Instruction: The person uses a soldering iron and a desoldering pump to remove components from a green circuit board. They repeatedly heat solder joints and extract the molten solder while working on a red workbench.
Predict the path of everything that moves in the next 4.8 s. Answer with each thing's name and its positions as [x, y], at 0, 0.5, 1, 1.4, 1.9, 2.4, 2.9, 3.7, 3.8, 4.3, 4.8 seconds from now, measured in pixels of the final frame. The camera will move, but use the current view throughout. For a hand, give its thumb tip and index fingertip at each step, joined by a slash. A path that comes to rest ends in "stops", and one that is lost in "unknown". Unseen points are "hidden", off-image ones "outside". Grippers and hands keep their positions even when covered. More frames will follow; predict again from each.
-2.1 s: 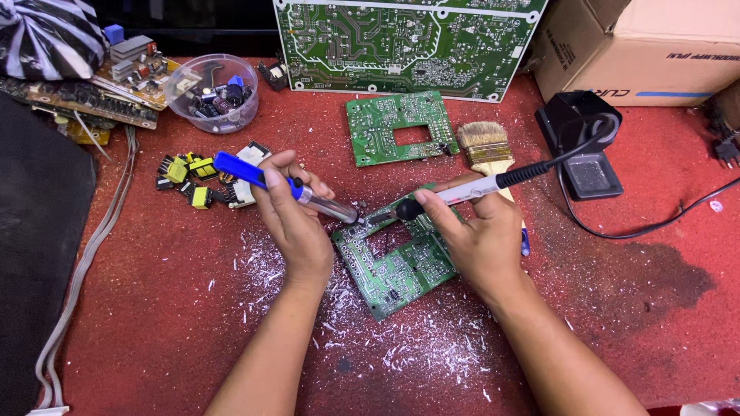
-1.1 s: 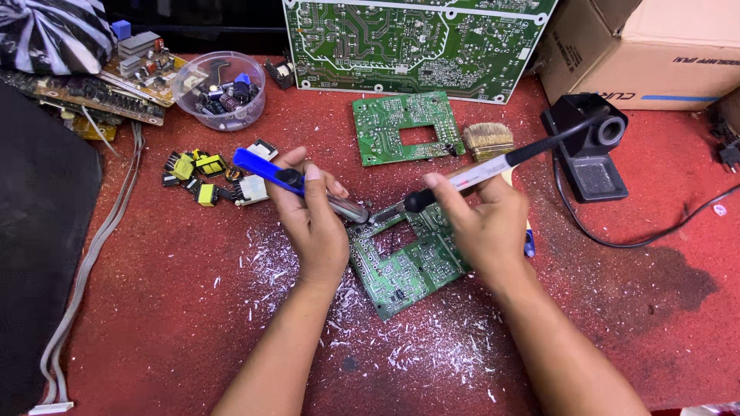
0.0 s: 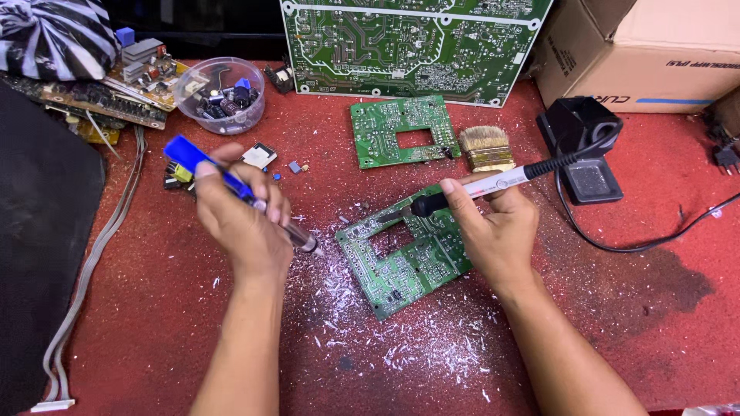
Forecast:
blue desoldering pump: [243, 194] [247, 192] [251, 176] [263, 168] [238, 189] [248, 186] [254, 194] [293, 185] [296, 185] [300, 186] [303, 187]
soldering iron: [479, 188] [482, 188] [493, 185] [493, 185] [488, 187] [500, 181] [497, 191] [491, 200] [497, 198] [501, 193] [514, 201]
left hand: [202, 164]/[239, 149] [218, 168]/[219, 150] [246, 153]/[246, 137] [247, 160]/[250, 119] [203, 165]/[233, 152] [216, 170]/[247, 157] [215, 169]/[238, 149] [304, 174]/[305, 158] [308, 175]/[310, 160] [316, 177]/[315, 161] [317, 180]/[317, 162]
right hand: [448, 186]/[454, 188] [453, 185]/[458, 187] [465, 180]/[470, 181] [470, 179]/[474, 181] [463, 181]/[468, 183] [474, 175]/[477, 176] [478, 185]/[478, 184] [464, 193]/[470, 187] [473, 189]/[478, 184] [483, 185]/[481, 186] [504, 187]/[493, 192]

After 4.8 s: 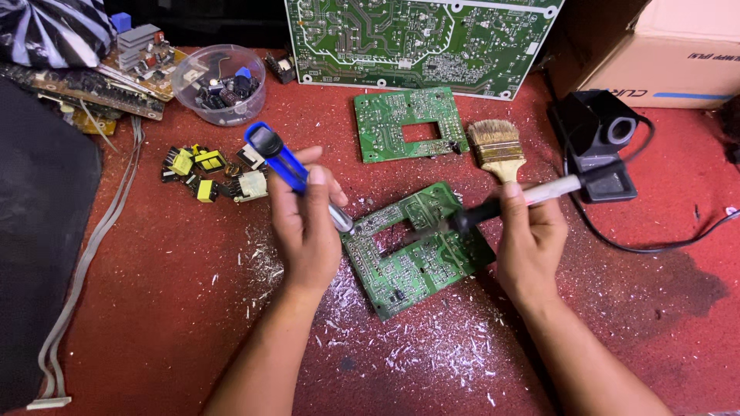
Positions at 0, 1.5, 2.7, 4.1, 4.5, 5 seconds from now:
blue desoldering pump: [303, 184] [298, 185] [310, 186] [310, 183] [335, 179] [247, 199]
soldering iron: [523, 200] [494, 202] [481, 206] [507, 185] [533, 178] [550, 173]
left hand: [317, 176]/[317, 157] [286, 178]/[310, 161] [305, 180]/[329, 166] [322, 180]/[316, 154] [350, 176]/[349, 153] [189, 182]/[272, 200]
right hand: [513, 185]/[500, 190] [467, 203]/[472, 194] [450, 209]/[457, 199] [481, 182]/[488, 179] [507, 169]/[512, 168] [529, 164]/[530, 162]

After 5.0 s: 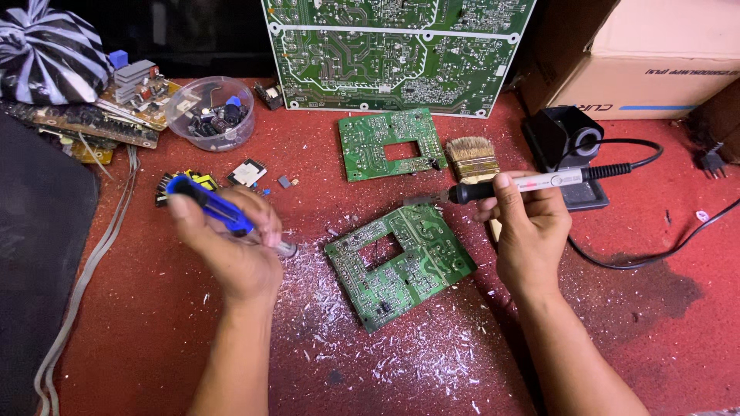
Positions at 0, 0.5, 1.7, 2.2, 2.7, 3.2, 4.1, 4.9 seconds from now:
blue desoldering pump: [234, 220] [248, 210] [274, 209] [278, 216] [315, 226] stops
soldering iron: [520, 185] [524, 181] [498, 222] [535, 241] [503, 265] [503, 264] [526, 254] [511, 260]
left hand: [179, 205]/[257, 219] [218, 189]/[228, 167] [257, 196]/[284, 185] [256, 199]/[279, 182] [315, 216]/[332, 200] [315, 215]/[332, 200] [318, 215]/[336, 201] [318, 222]/[335, 206]
right hand: [500, 177]/[502, 175] [512, 171]/[510, 171] [487, 215]/[479, 209] [524, 231]/[521, 228] [479, 262]/[490, 252] [479, 263]/[493, 252] [505, 248]/[513, 241] [481, 262]/[497, 250]

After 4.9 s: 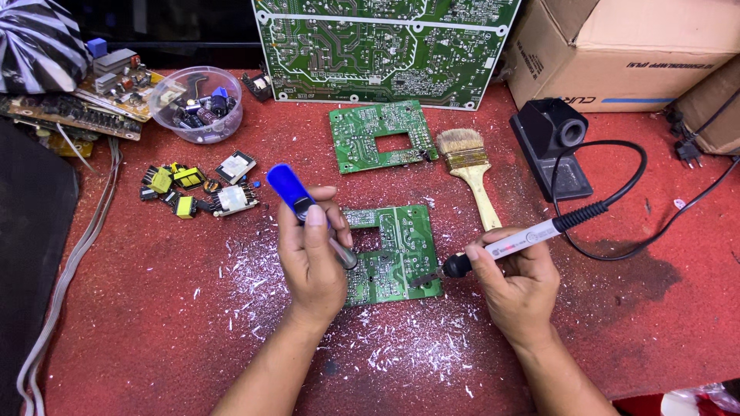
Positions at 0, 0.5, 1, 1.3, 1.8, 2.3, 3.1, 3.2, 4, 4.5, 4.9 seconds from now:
blue desoldering pump: [312, 217] [354, 238] [362, 244] [360, 241] [362, 243] [413, 265] [280, 222] [286, 225] [354, 241] stops
soldering iron: [503, 247] [504, 258] [523, 289] [518, 293] [521, 292] [544, 287] [538, 285] [535, 281] [524, 274] [521, 270] [506, 260]
left hand: [314, 211]/[331, 195] [364, 238]/[373, 217] [377, 247]/[378, 220] [376, 244]/[374, 216] [378, 246]/[377, 220] [433, 282]/[436, 256] [263, 202]/[251, 168] [269, 203]/[259, 169] [350, 237]/[375, 222] [355, 242]/[379, 224] [358, 241]/[381, 224]
right hand: [473, 250]/[489, 238] [465, 259]/[481, 255] [484, 278]/[496, 280] [480, 282]/[490, 279] [483, 282]/[488, 279] [520, 269]/[522, 274] [509, 271]/[509, 274] [509, 269]/[508, 272] [497, 264]/[499, 268] [492, 261]/[493, 266] [463, 266]/[472, 262]

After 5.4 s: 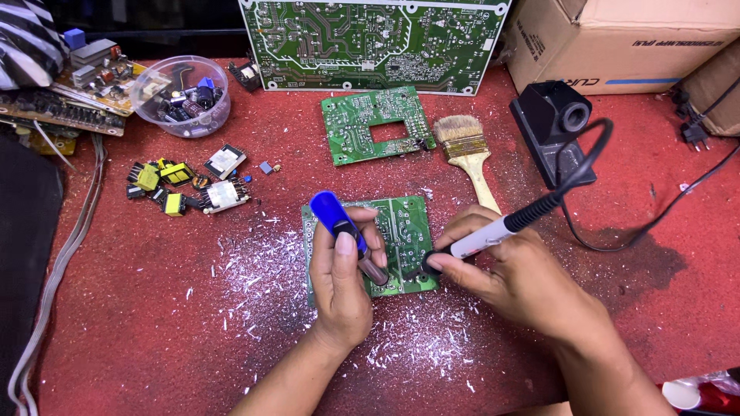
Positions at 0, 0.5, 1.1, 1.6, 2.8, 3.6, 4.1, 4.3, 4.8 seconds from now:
blue desoldering pump: [349, 238] [352, 241] [422, 286] [294, 226] [242, 207] [219, 201] [264, 196] [259, 204] [310, 213]
soldering iron: [471, 245] [504, 243] [532, 232] [548, 235] [519, 221] [526, 222] [528, 213] [541, 213] [560, 218]
left hand: [346, 237]/[373, 217] [371, 242]/[373, 218] [429, 309]/[444, 270] [214, 232]/[317, 235] [184, 210]/[251, 184] [227, 177]/[230, 170] [281, 187]/[288, 175] [285, 193]/[279, 176] [329, 214]/[323, 186]
right hand: [434, 269]/[437, 250] [465, 262]/[459, 248] [496, 232]/[496, 230] [517, 229]/[518, 232] [490, 217]/[491, 208] [490, 213]/[498, 204] [499, 201]/[505, 192] [517, 197]/[515, 192] [540, 199]/[536, 206]

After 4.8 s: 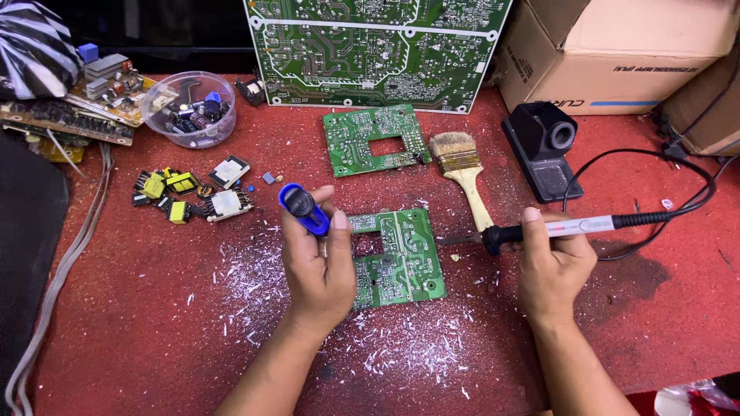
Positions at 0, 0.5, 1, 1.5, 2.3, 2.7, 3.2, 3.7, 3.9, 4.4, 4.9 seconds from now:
blue desoldering pump: [314, 220] [325, 233] [320, 225] [269, 204] [260, 192] [263, 193] stops
soldering iron: [550, 229] [545, 231] [532, 242] [515, 244] [443, 215] [435, 215] [436, 215] [437, 213] [435, 214] [439, 214] [433, 217]
left hand: [333, 221]/[327, 195] [349, 236]/[338, 205] [336, 224]/[332, 192] [278, 191]/[270, 169] [274, 185]/[264, 162] [279, 187]/[271, 163] stops
right hand: [531, 211]/[528, 218] [522, 215]/[525, 219] [506, 228]/[509, 230] [486, 234]/[491, 233] [411, 211]/[417, 207] [405, 216]/[412, 205] [405, 215]/[410, 207] [407, 213]/[413, 207] [406, 215]/[411, 210] [407, 212]/[412, 208] [401, 215]/[406, 209]

